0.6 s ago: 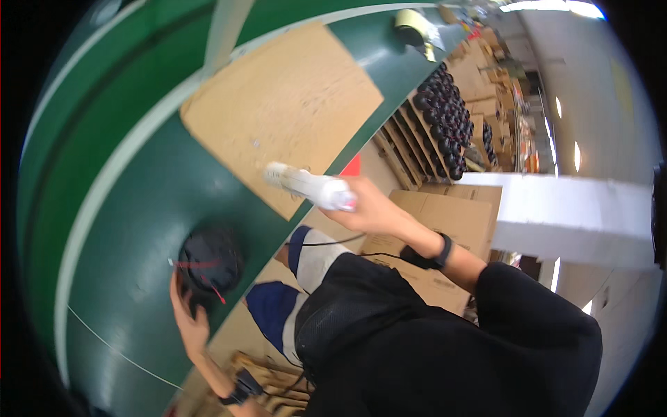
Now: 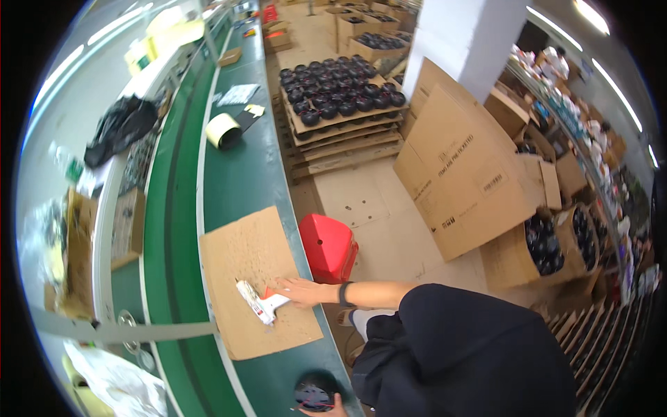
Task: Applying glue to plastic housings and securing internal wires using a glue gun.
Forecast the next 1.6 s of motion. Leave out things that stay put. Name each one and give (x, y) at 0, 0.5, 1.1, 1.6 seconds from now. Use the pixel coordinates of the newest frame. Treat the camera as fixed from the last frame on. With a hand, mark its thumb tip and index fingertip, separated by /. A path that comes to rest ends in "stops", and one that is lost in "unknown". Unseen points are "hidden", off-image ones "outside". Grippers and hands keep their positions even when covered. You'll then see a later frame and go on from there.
round black plastic housing: (317, 393) (304, 390) (318, 304) (329, 235)
left hand: (338, 394)/(298, 406) (323, 393)/(283, 400) (338, 353)/(299, 350) (341, 247)/(311, 230)
right hand: (292, 303)/(272, 290) (461, 268)/(462, 268) (495, 182)/(499, 177) (493, 192)/(501, 189)

